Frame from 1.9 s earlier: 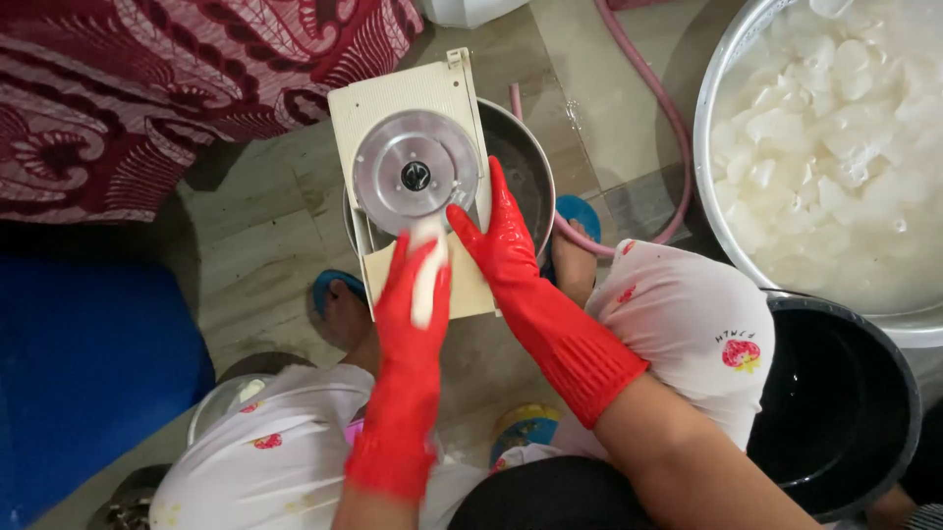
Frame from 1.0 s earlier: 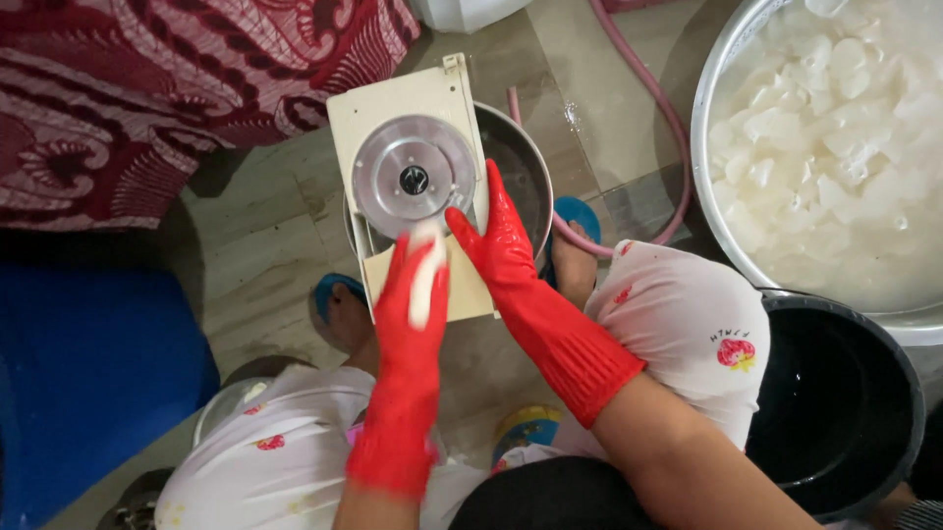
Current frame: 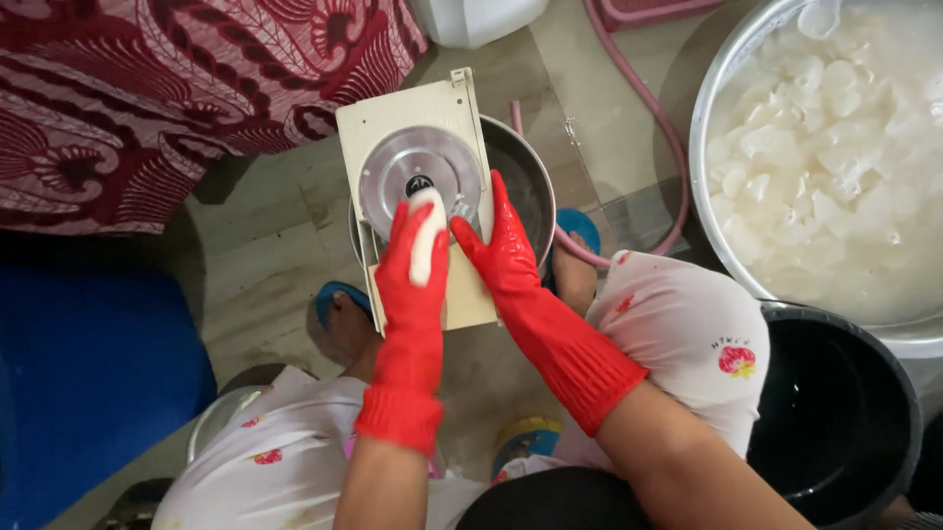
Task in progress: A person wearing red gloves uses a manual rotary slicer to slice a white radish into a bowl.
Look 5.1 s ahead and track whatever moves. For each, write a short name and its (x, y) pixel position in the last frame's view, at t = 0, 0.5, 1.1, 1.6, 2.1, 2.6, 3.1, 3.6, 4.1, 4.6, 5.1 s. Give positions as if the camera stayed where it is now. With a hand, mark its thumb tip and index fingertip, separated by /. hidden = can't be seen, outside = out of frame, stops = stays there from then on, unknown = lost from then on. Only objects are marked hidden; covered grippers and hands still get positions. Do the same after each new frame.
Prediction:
long peeled white radish: (426, 236) (430, 226) (434, 296) (435, 276) (431, 247) (430, 234) (426, 234) (428, 246) (428, 267) (427, 229) (428, 280)
left hand: (452, 230)/(431, 207) (455, 224)/(430, 199) (452, 295)/(433, 274) (449, 275)/(435, 257) (454, 246)/(430, 227) (452, 233)/(425, 213) (449, 234)/(422, 213) (449, 242)/(437, 228) (451, 260)/(439, 239) (453, 228)/(428, 209) (446, 276)/(425, 256)

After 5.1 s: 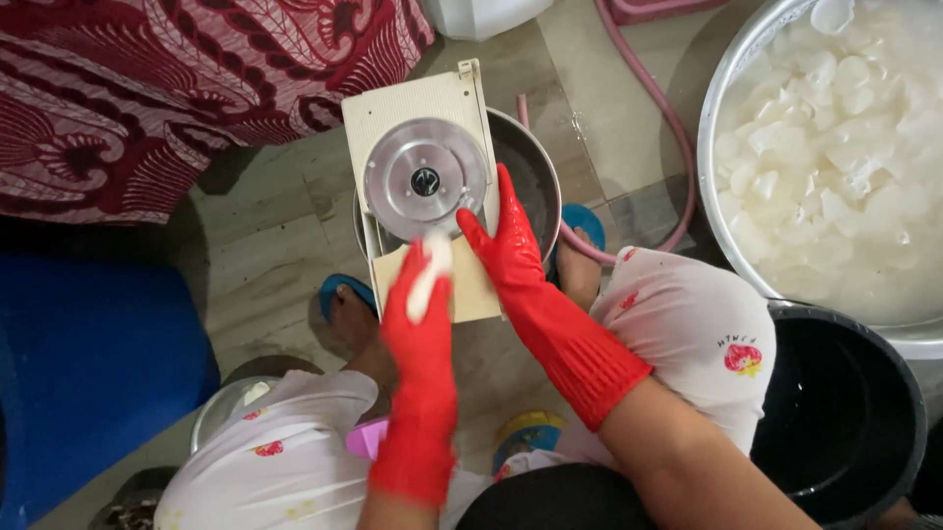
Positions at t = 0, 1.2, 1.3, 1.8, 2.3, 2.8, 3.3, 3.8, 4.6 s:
long peeled white radish: (429, 275) (435, 273) (436, 295) (430, 276) (433, 255) (433, 233) (426, 222) (432, 218) (434, 235)
left hand: (447, 271)/(426, 251) (453, 265)/(433, 247) (453, 294)/(436, 277) (446, 268)/(427, 251) (448, 248)/(430, 233) (451, 227)/(435, 214) (441, 217)/(424, 203) (447, 212)/(433, 199) (450, 228)/(432, 211)

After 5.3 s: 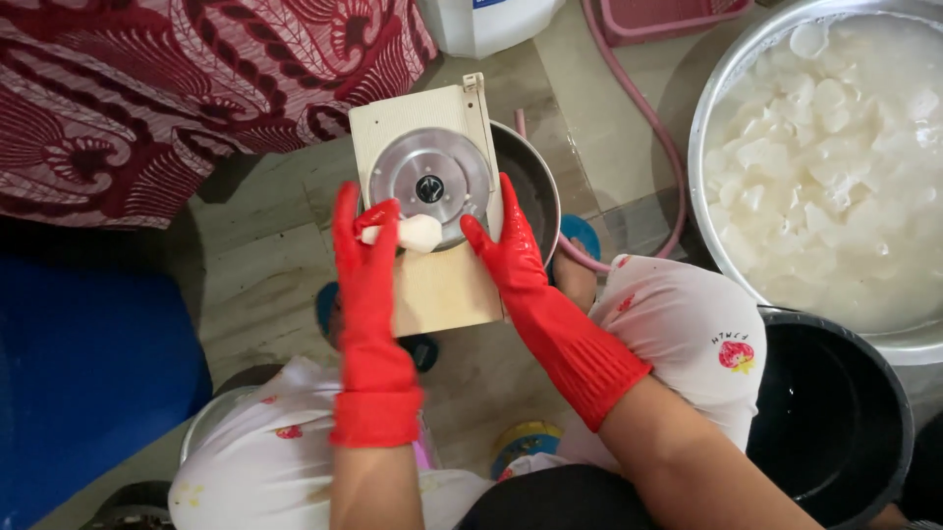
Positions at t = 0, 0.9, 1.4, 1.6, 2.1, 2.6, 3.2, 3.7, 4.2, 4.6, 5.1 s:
long peeled white radish: (408, 234) (431, 217) (434, 222) (432, 247) (427, 235) (430, 224) (429, 209) (431, 208) (430, 213) (429, 209) (394, 205)
left hand: (398, 213)/(353, 188) (396, 154)/(375, 133) (407, 166)/(388, 146) (410, 200)/(395, 184) (400, 185)/(394, 172) (404, 182)/(395, 162) (398, 151)/(390, 138) (400, 152)/(393, 138) (399, 161)/(394, 146) (393, 152)/(386, 137) (411, 205)/(395, 180)
right hand: (461, 215)/(503, 174) (465, 216)/(504, 175) (462, 212)/(503, 172) (461, 210)/(501, 173) (459, 210)/(500, 174) (460, 212)/(500, 175) (461, 213)/(502, 175) (463, 209)/(504, 172) (464, 210)/(505, 174) (462, 215)/(501, 176) (488, 227)/(487, 211)

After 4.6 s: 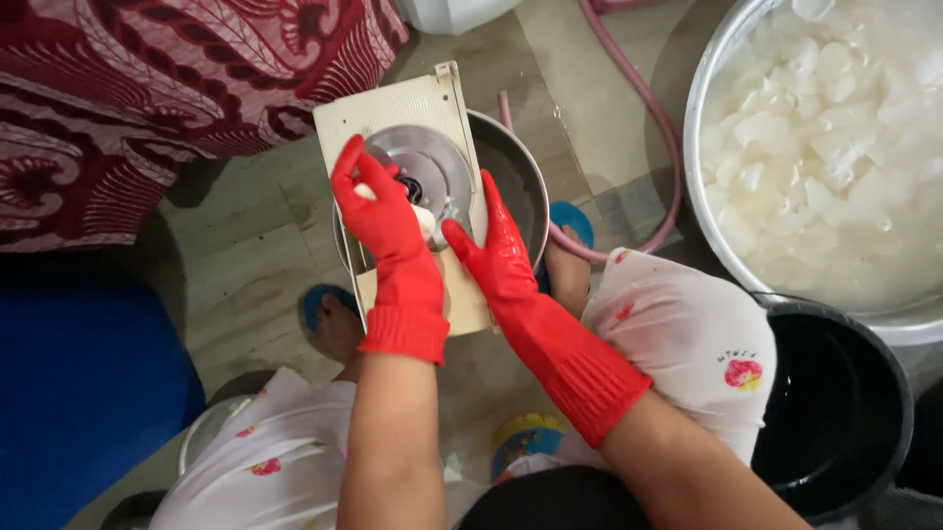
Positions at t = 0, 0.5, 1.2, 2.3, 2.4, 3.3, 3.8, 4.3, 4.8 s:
cream slicer with round metal blade: (407, 200) (387, 210) (402, 200) (405, 206) (402, 205) (407, 214) (408, 211) (407, 208) (415, 212)
long peeled white radish: (407, 212) (368, 210) (393, 207) (398, 213) (394, 214) (399, 210) stops
handful of white radish slices: hidden hidden hidden hidden hidden (518, 190) (543, 190) (525, 213) hidden
left hand: (362, 151)/(353, 135) (387, 207)/(367, 182) (414, 205)/(395, 182) (422, 213)/(401, 186) (419, 212)/(401, 184) (416, 209)/(398, 187) (420, 205)/(396, 180) stops
right hand: (442, 219)/(484, 170) (474, 225)/(474, 204) (470, 225)/(471, 200) (445, 264)/(445, 251) (444, 265)/(443, 254) (498, 206)/(521, 181) (527, 202)/(556, 179) (529, 208)/(534, 182) (448, 262)/(496, 220)

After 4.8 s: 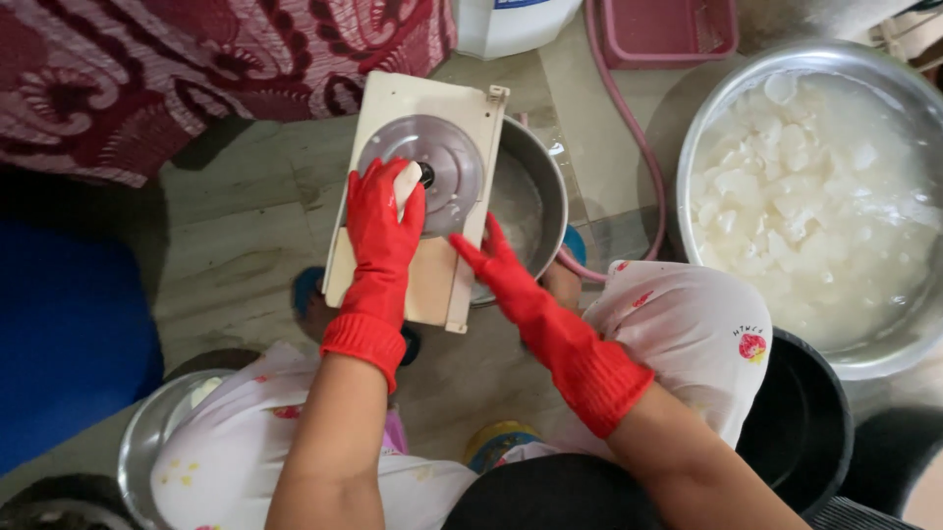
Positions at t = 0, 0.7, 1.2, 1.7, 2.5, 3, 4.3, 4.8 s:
long peeled white radish: (407, 184) (394, 224) (433, 263) (430, 263) (428, 255) (428, 235) (427, 222) (435, 198)
left hand: (428, 186)/(410, 165) (381, 212)/(368, 206) (424, 293)/(429, 254) (430, 289)/(423, 262) (433, 278)/(412, 270) (429, 253)/(416, 246) (431, 237)/(417, 228) (438, 215)/(424, 212)
right hand: (452, 234)/(489, 211) (473, 222)/(508, 179) (457, 234)/(457, 189) (466, 254)/(433, 240) (447, 205)/(495, 165) stops

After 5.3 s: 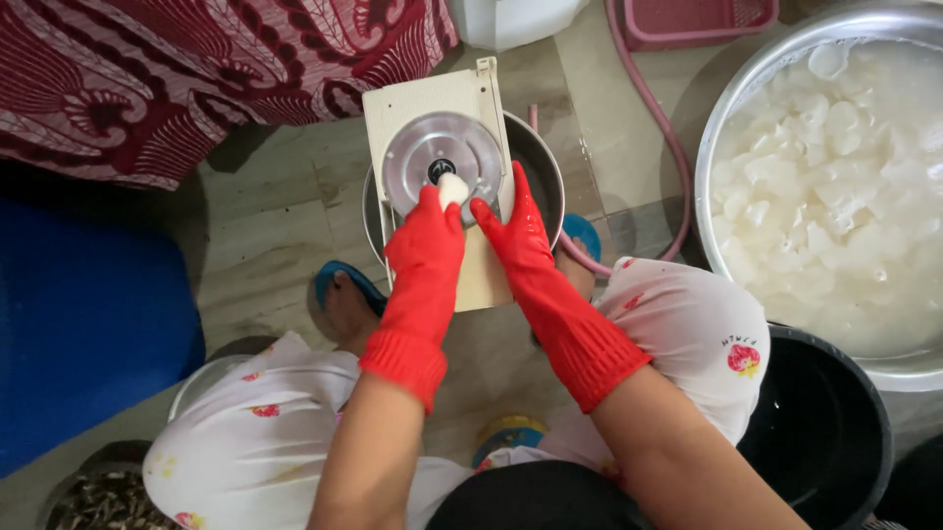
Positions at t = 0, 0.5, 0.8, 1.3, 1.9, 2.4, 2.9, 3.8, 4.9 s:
long peeled white radish: (452, 190) (454, 216) (447, 186) (455, 192) (443, 239) (456, 217) (445, 243) (444, 235) (464, 209)
left hand: (454, 205)/(440, 203) (457, 230)/(441, 231) (448, 200)/(437, 200) (458, 206)/(444, 207) (445, 260)/(429, 257) (454, 230)/(443, 233) (451, 258)/(436, 259) (446, 252)/(429, 253) (464, 221)/(448, 226)

